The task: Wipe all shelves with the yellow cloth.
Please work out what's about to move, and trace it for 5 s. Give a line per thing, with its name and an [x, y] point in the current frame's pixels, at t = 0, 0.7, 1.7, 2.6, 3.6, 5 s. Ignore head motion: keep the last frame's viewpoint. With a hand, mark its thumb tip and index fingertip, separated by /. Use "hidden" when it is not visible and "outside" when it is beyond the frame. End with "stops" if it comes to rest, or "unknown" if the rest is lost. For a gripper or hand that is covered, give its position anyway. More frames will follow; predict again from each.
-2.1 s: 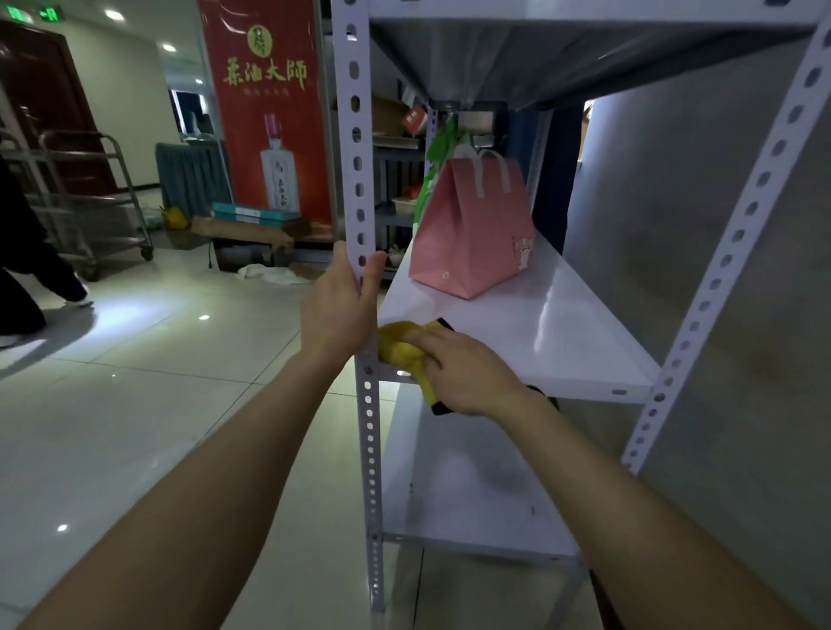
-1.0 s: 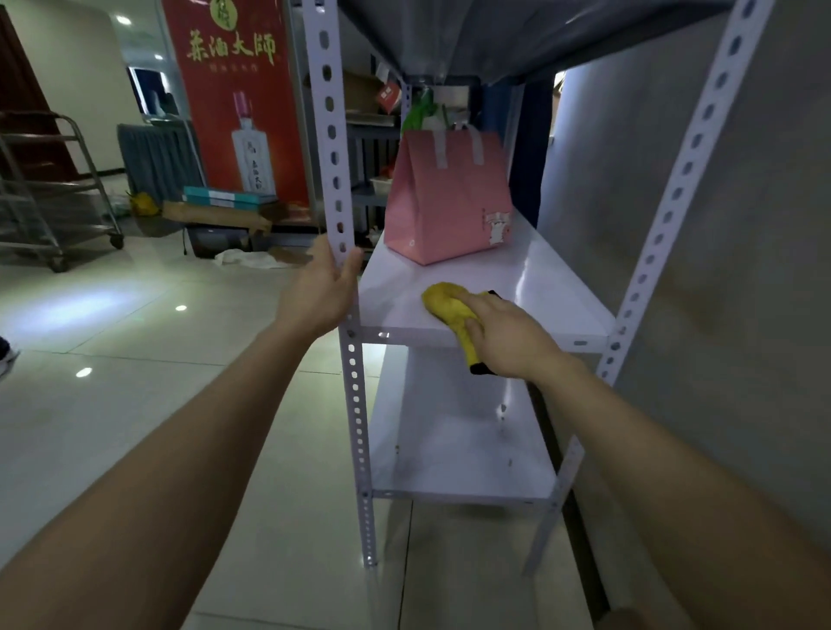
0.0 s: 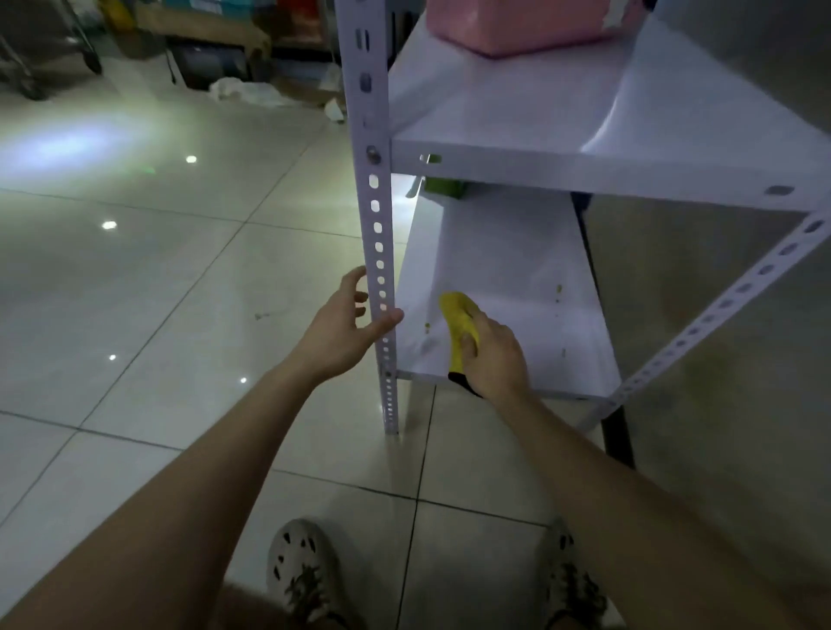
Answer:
yellow cloth with black trim: [458, 326] [415, 327] [419, 292] [548, 342] [502, 335] [411, 327]
left hand: [400, 310]/[368, 270] [394, 304]/[386, 277] [393, 292]/[375, 257] [459, 394]/[469, 346] [438, 379]/[457, 348] [393, 306]/[368, 305]
right hand: [469, 337]/[471, 308] [412, 339]/[406, 311] [413, 305]/[415, 282] [547, 363]/[561, 330] [510, 356]/[507, 330] [414, 346]/[406, 312]

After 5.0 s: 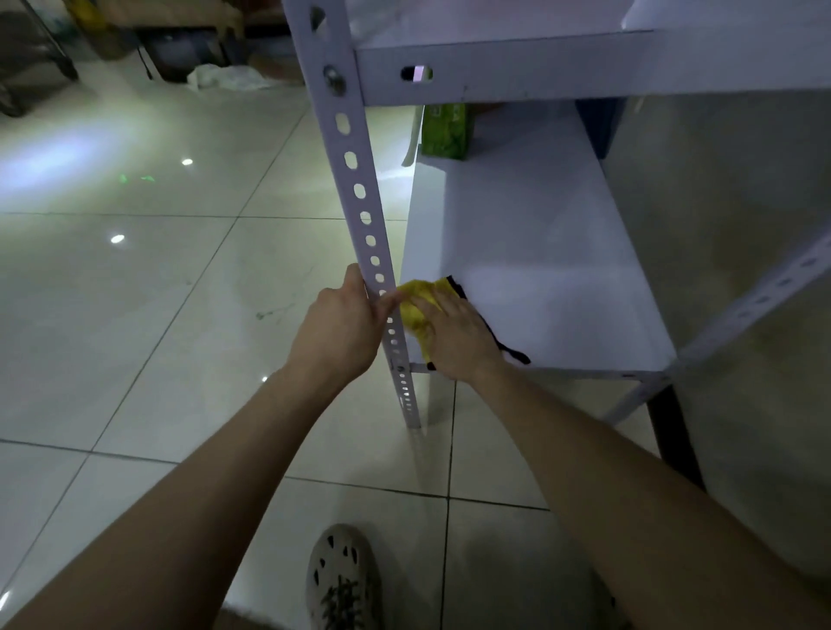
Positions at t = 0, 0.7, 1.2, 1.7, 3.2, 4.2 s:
yellow cloth with black trim: [422, 307] [588, 279] [505, 222] [530, 305] [545, 326] [538, 283]
left hand: [396, 286]/[367, 287] [470, 362]/[485, 310] [451, 353]/[481, 326] [459, 379]/[456, 349] [460, 382]/[451, 364] [477, 383]/[478, 347]
right hand: [427, 328]/[415, 290] [588, 303]/[603, 262] [510, 235]/[510, 210] [549, 325]/[536, 292] [564, 340]/[555, 307] [530, 308]/[545, 272]

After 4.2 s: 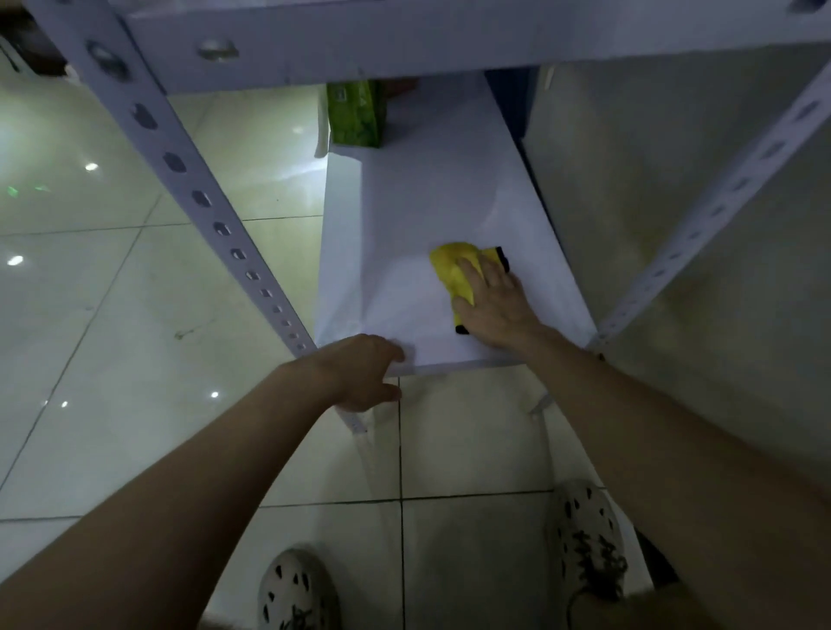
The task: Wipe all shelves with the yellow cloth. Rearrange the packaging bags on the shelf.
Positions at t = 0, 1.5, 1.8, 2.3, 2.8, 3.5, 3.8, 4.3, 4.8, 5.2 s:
yellow cloth with black trim: [461, 271] [449, 336] stops
left hand: [403, 386]/[404, 347] [233, 460]/[222, 409] [46, 571]/[44, 494] [63, 555]/[65, 509] outside unknown
right hand: [455, 298]/[467, 259] [370, 478]/[379, 407] [193, 572]/[210, 481] [142, 511]/[151, 453] outside/[11, 407] unknown

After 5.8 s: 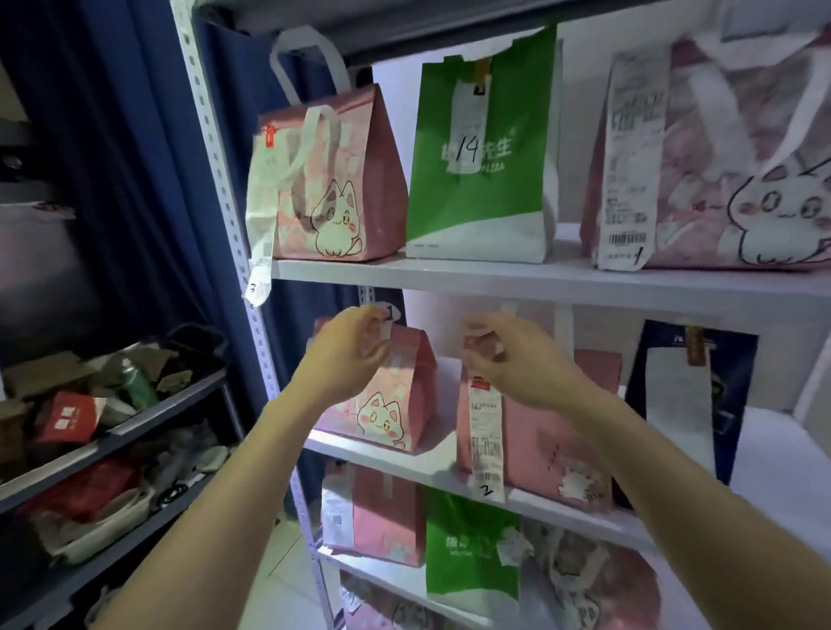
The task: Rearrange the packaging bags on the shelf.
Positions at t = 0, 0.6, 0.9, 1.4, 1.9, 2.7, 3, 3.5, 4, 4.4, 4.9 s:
green pizza bag marked 14: [483, 158] [471, 152] [469, 151] [472, 163] outside outside outside outside outside outside outside
pink patterned cat bag marked 1: [717, 156] [717, 156] [717, 156] [717, 156] [717, 156] [717, 156] [717, 156] [717, 156] [703, 162] [672, 161] [549, 156]
left hand: [388, 340]/[387, 314] [457, 227]/[410, 173] [452, 250]/[417, 195] [445, 316]/[380, 229] outside/[702, 544] [780, 588]/[784, 590] [704, 612]/[709, 612] [784, 461]/[763, 452] [641, 262]/[630, 244] [657, 233]/[627, 212] [485, 223]/[469, 210]
right hand: [463, 350]/[462, 316] [493, 216]/[565, 180] [503, 210]/[543, 208] [546, 289]/[575, 263] outside outside outside outside outside outside outside

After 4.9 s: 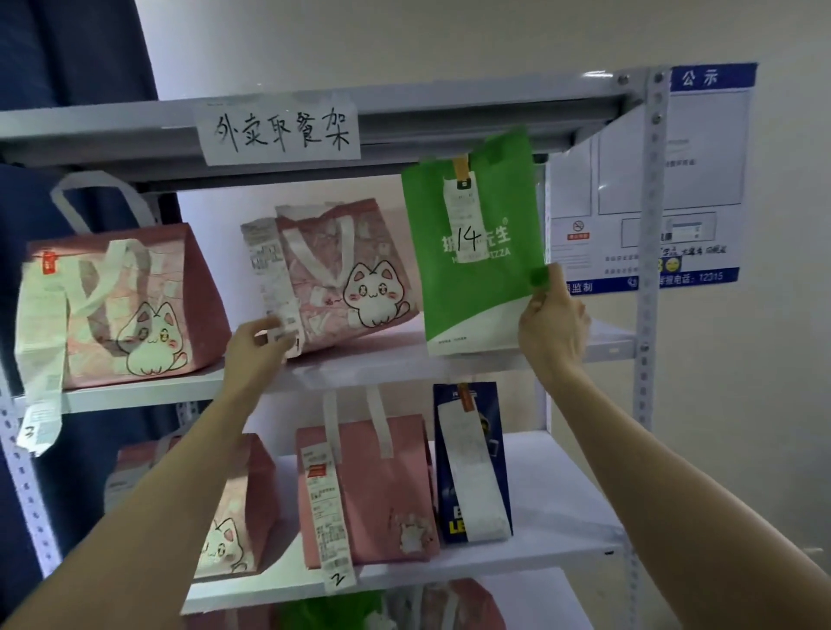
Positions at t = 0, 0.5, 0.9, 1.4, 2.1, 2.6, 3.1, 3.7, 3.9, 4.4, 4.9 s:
green pizza bag marked 14: [476, 247] [463, 263] [468, 284] [468, 284] [468, 284] [468, 284] [480, 263] [557, 452] [570, 510] [533, 455] [537, 462]
pink patterned cat bag marked 1: [338, 278] [321, 285] [324, 292] stops
plain pink bag marked 2: [367, 492] [367, 492] [367, 492] [322, 494] [310, 504] stops
navy paper bag with white receipt: [471, 462] [471, 462] [471, 462] [471, 462] [427, 469] stops
left hand: [294, 332]/[280, 321] [263, 350]/[251, 331] [328, 515]/[313, 497] [286, 551]/[273, 533] [430, 544]/[414, 500] [416, 461]/[407, 441] [417, 390]/[408, 375] [506, 565]/[474, 511] [522, 611]/[494, 554] [525, 540]/[499, 502] [511, 545]/[477, 507]
right hand: [551, 301]/[540, 280] [509, 315]/[529, 297] [434, 532]/[448, 505] [390, 549]/[397, 530] [451, 537]/[452, 502] [503, 408]/[516, 420] [539, 293]/[538, 300] [644, 534]/[628, 511] [653, 597]/[629, 560] [582, 506]/[575, 472] [599, 497]/[614, 462]

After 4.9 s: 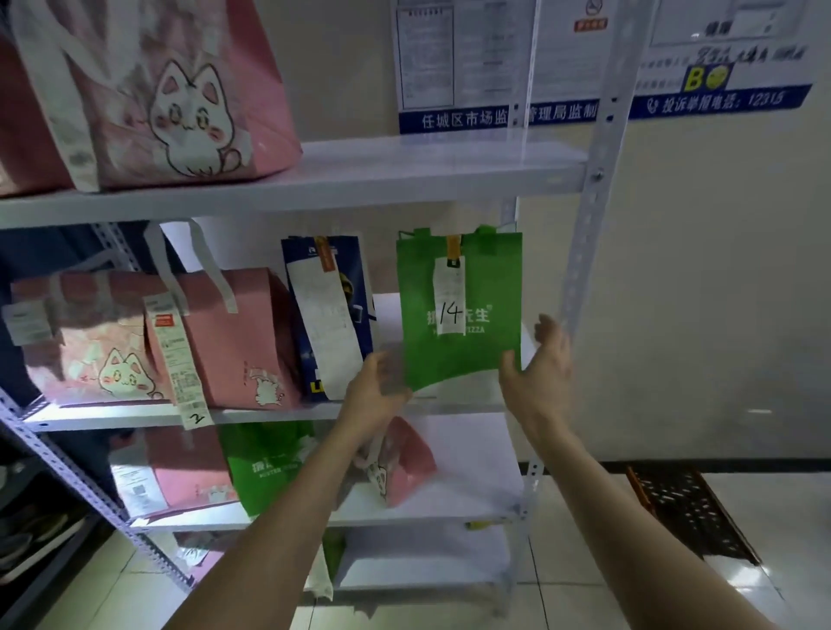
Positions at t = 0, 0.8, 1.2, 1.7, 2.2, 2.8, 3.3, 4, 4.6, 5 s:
pink patterned cat bag marked 1: [158, 91] [158, 91] [158, 91] [158, 91] [158, 91] [158, 91] [158, 91] [158, 91] [145, 69] outside
pink patterned cat bag marked 3: [16, 136] [16, 136] [21, 105] outside [167, 103] [460, 40] [451, 70] [477, 58] stops
left hand: [415, 391]/[391, 355] outside outside outside outside [358, 135]/outside [394, 138]/[334, 40] [238, 129]/[209, 87] [130, 151]/[78, 114] outside
right hand: [510, 352]/[538, 318] outside [7, 132]/[31, 145] outside [143, 185]/[163, 169] [474, 115]/[554, 50] [476, 141]/[544, 83] [334, 95]/[353, 68] [175, 150]/[235, 119] [3, 150]/[65, 105]

